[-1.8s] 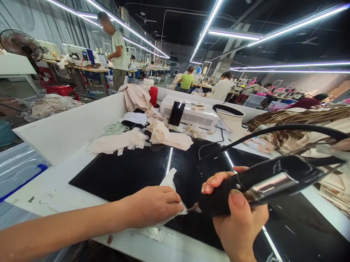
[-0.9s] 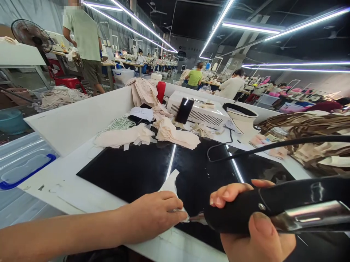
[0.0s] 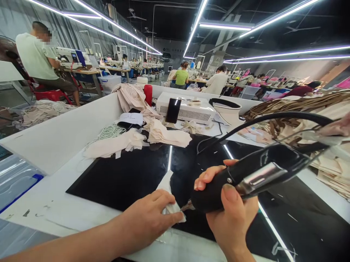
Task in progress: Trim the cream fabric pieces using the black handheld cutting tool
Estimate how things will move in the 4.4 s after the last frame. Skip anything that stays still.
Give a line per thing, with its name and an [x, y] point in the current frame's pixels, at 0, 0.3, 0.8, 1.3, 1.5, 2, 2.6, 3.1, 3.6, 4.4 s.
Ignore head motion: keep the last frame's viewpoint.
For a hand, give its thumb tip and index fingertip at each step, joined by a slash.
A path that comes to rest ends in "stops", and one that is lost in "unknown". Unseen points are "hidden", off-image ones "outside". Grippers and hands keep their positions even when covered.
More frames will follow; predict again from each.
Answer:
black handheld cutting tool: [252, 175] [247, 172] [237, 169] [244, 171] [244, 172] [236, 164] [232, 161] [234, 163] [235, 164] [228, 158]
cream fabric piece: [171, 205] [170, 205] [170, 206] [170, 206] [170, 206] [169, 206] [169, 209] [153, 221] stops
left hand: [164, 216]/[183, 217] [166, 217]/[182, 216] [167, 217]/[184, 216] [168, 221]/[174, 210] [168, 222]/[175, 210] [170, 225]/[177, 211] [174, 232]/[177, 209] [166, 194]/[172, 197] [162, 201]/[169, 202] [162, 203]/[170, 203]
right hand: [222, 179]/[226, 166] [218, 173]/[224, 163] [209, 169]/[216, 160] [213, 174]/[219, 162] [214, 174]/[220, 163] [204, 165]/[213, 157] [199, 162]/[210, 155] [200, 165]/[211, 156] [202, 168]/[212, 157] [195, 159]/[207, 152]

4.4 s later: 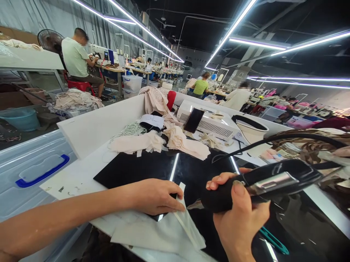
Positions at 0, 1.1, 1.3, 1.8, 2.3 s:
black handheld cutting tool: [264, 183] [258, 173] [263, 173] [279, 176] [279, 176]
cream fabric piece: [167, 229] [161, 226] [160, 227] [154, 225] [145, 221]
teal thread snips: [273, 241] [273, 241] [273, 241] [269, 229] [244, 213]
left hand: [177, 211]/[185, 213] [177, 208]/[184, 208] [183, 205]/[185, 205] [188, 213]/[183, 213] [182, 206]/[175, 202]
right hand: [231, 177]/[242, 172] [235, 167]/[245, 162] [244, 171]/[254, 167] [249, 210]/[245, 191] [252, 224]/[244, 210]

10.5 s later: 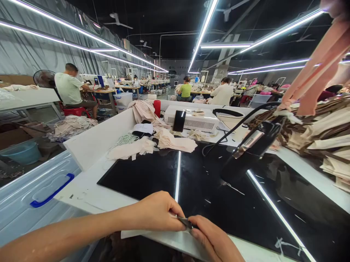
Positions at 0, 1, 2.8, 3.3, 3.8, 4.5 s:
cream fabric piece: [148, 233] [146, 233] [158, 225] [170, 191] [168, 158] [173, 141]
left hand: [186, 230]/[187, 232] [184, 230]/[184, 233] [191, 222]/[189, 221] [181, 185]/[181, 187] [163, 137]/[161, 142] [163, 140]/[166, 141]

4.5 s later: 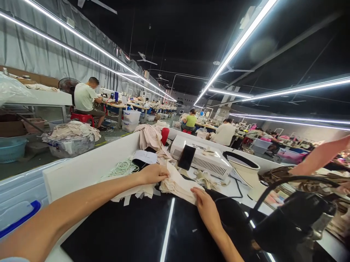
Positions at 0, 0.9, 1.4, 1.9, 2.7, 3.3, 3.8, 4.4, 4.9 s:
black handheld cutting tool: [287, 226] [287, 226] [287, 226] [287, 226] [287, 226] [287, 226] [325, 245] [279, 246] [270, 241]
cream fabric piece: [179, 182] [185, 187] stops
cream fabric piece: [134, 191] [130, 188] [126, 191] outside outside outside outside outside outside
left hand: [167, 177]/[170, 179] [138, 177]/[138, 172] [142, 172]/[140, 170] outside/[164, 261] [181, 261]/outside outside outside outside outside

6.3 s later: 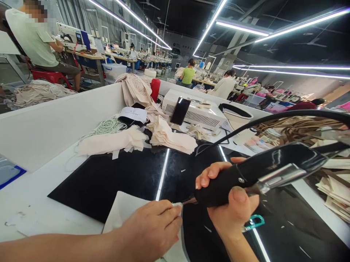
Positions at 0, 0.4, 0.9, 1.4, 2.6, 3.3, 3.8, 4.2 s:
black handheld cutting tool: [258, 174] [258, 173] [260, 176] [262, 175] [253, 180] [330, 220] outside [329, 241]
cream fabric piece: [139, 218] [139, 217] [139, 218] [139, 218] [139, 216] [156, 206] [143, 202] [143, 202]
left hand: [182, 231]/[180, 220] [183, 232]/[176, 225] [183, 232]/[176, 224] [182, 231]/[176, 222] [180, 225]/[177, 222] [170, 196]/[171, 194] [185, 231]/[187, 229] [180, 226]/[176, 234]
right hand: [233, 183]/[233, 163] [232, 181]/[233, 161] [235, 184]/[234, 163] [232, 182]/[234, 163] [225, 182]/[230, 163] [274, 216]/[272, 189] [281, 240]/[287, 211] [265, 228]/[278, 209]

